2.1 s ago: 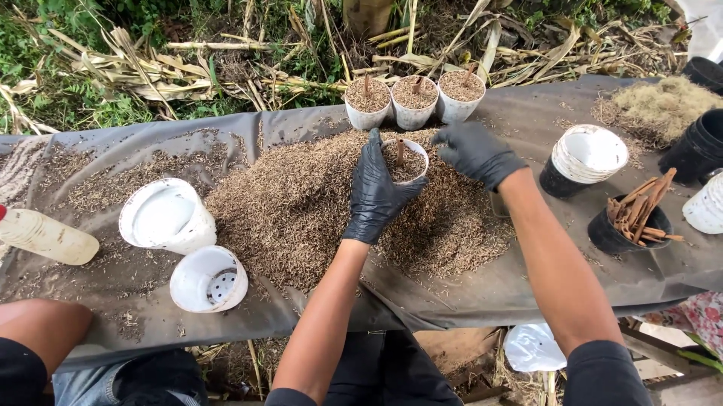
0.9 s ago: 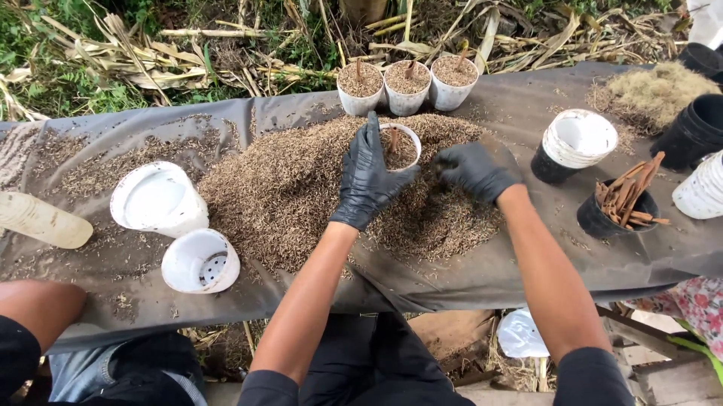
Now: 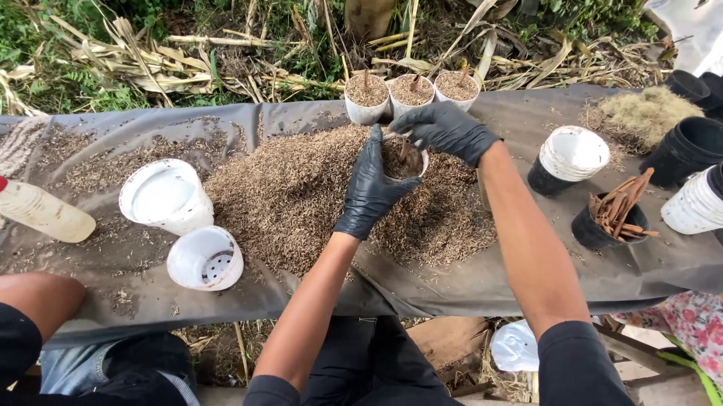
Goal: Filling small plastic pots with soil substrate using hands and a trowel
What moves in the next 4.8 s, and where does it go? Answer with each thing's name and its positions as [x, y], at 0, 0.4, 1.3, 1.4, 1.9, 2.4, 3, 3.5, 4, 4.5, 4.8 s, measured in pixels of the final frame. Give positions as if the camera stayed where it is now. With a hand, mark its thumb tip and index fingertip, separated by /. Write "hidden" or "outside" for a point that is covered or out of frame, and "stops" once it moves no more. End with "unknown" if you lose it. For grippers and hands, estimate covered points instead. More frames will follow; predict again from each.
right hand: [413, 133]/[394, 126] [438, 134]/[431, 126] [407, 201]/[423, 187] [409, 201]/[418, 189] [432, 173]/[433, 151] [403, 153]/[393, 136] [434, 156]/[432, 145] [440, 171]/[441, 162] [438, 220]/[442, 208] [429, 154]/[437, 147] [427, 146]/[412, 113]

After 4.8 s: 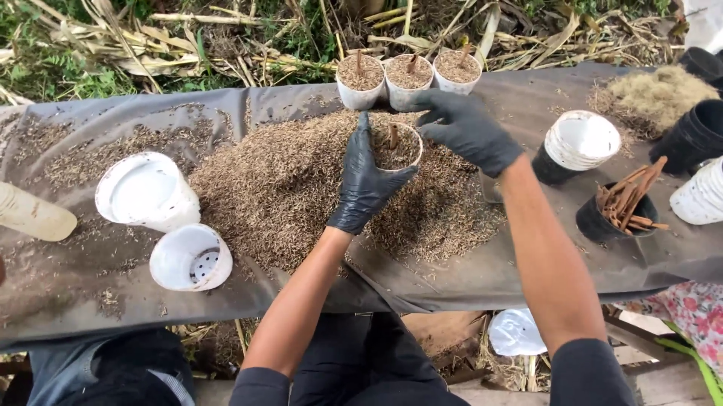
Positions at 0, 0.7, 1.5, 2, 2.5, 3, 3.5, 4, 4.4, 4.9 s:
left hand: [417, 169]/[361, 110] [422, 170]/[374, 112] [416, 181]/[379, 117] [418, 168]/[369, 109] [419, 166]/[369, 106] [423, 165]/[368, 108] [426, 151]/[365, 94] [422, 170]/[380, 110] [415, 171]/[393, 122] [412, 186]/[391, 125]
right hand: [424, 136]/[408, 99] [431, 150]/[433, 133] [423, 180]/[432, 151] [405, 245]/[415, 207] [428, 207]/[427, 195] [417, 144]/[408, 123] [411, 122]/[412, 97] [414, 141]/[409, 111] [395, 172]/[392, 129] [391, 172]/[398, 128]

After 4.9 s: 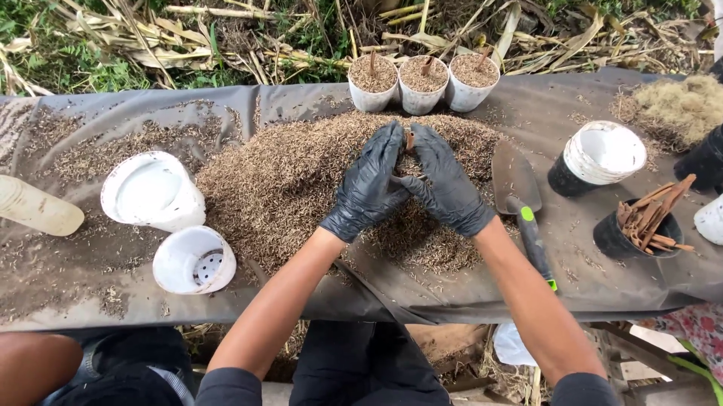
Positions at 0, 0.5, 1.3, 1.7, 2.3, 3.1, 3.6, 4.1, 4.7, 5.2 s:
small white plastic pot with substrate and a brown cutting: [407, 165] [389, 106] [376, 139] [382, 145] [382, 138] [378, 142] [374, 138] [375, 139] [376, 142] [381, 144]
left hand: [422, 195]/[402, 132] [405, 118]/[372, 62] [386, 152]/[365, 96] [395, 166]/[376, 109] [403, 162]/[376, 88] [390, 168]/[369, 105] [382, 171]/[374, 126] [367, 155]/[360, 120] [379, 144]/[368, 124] [390, 170]/[377, 122]
right hand: [400, 181]/[410, 136] [391, 117]/[391, 72] [358, 139]/[364, 106] [374, 165]/[382, 125] [364, 153]/[380, 81] [363, 167]/[370, 115] [356, 190]/[373, 140] [362, 191]/[376, 145] [372, 168]/[376, 125] [368, 171]/[379, 128]

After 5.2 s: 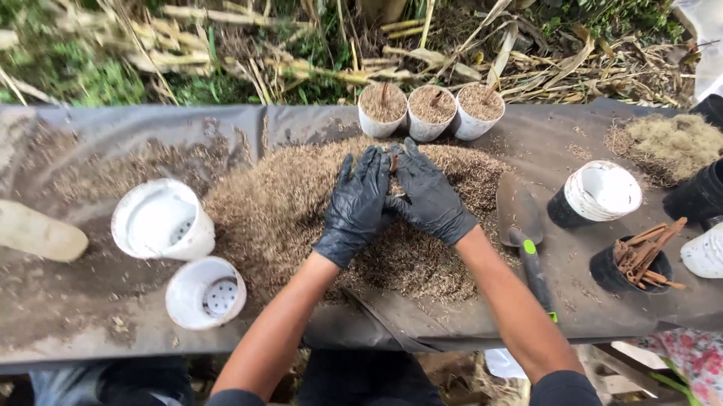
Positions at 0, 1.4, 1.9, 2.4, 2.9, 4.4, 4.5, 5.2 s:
left hand: [403, 205]/[393, 160] [381, 186]/[377, 173] [396, 210]/[389, 162] [399, 213]/[394, 161] [398, 211]/[390, 159] [396, 200]/[390, 173] [390, 207]/[389, 172] [394, 208]/[386, 165]
right hand: [379, 202]/[390, 159] [395, 205]/[389, 192] [394, 214]/[393, 196] [392, 207]/[400, 161] [383, 208]/[389, 162] [396, 205]/[392, 188] [397, 203]/[393, 191] [382, 193]/[392, 141]

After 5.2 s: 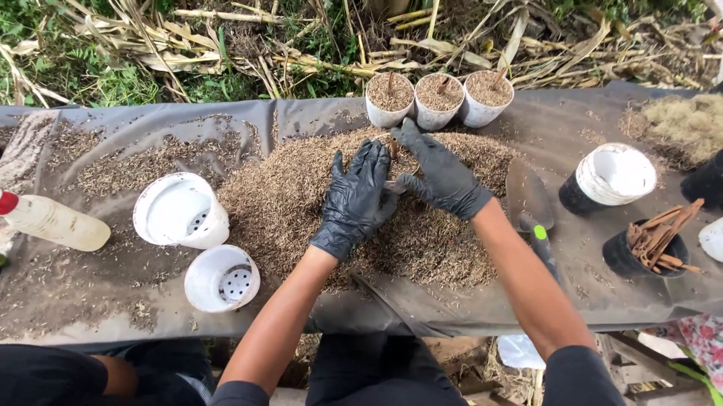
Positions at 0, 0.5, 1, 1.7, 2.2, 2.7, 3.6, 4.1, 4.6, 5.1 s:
left hand: [401, 196]/[392, 153] [407, 203]/[399, 139] [387, 177]/[398, 157] [395, 205]/[385, 169] [404, 189]/[373, 145] [419, 186]/[381, 133] [420, 180]/[381, 129] [414, 186]/[401, 133] [408, 171]/[385, 137] [413, 189]/[387, 131]
right hand: [389, 181]/[398, 129] [391, 191]/[400, 138] [391, 196]/[390, 173] [437, 195]/[437, 172] [463, 205]/[456, 196] [433, 172]/[428, 155] [417, 148]/[415, 126] [398, 197]/[400, 160] [395, 189]/[399, 146] [394, 175]/[397, 119]

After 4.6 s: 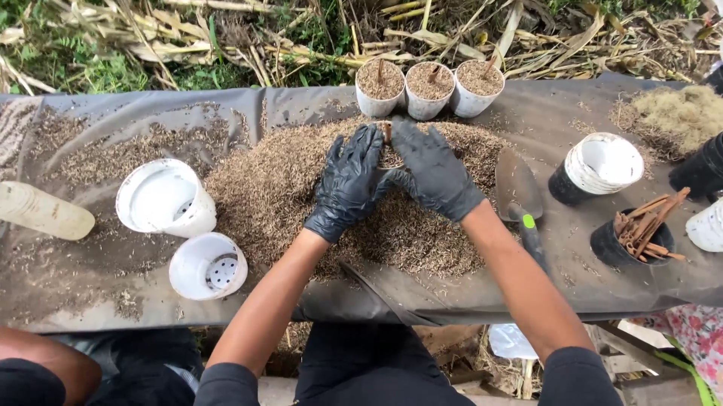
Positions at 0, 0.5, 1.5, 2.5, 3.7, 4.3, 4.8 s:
left hand: [397, 158]/[373, 122] [403, 177]/[377, 117] [368, 156]/[370, 132] [398, 177]/[380, 129] [398, 177]/[378, 121] [400, 135]/[372, 109] [409, 171]/[386, 116]
right hand: [386, 178]/[391, 135] [383, 162]/[387, 105] [384, 179]/[397, 132] [378, 174]/[387, 126] [386, 172]/[392, 129] [378, 167]/[379, 117] [382, 157]/[388, 106]

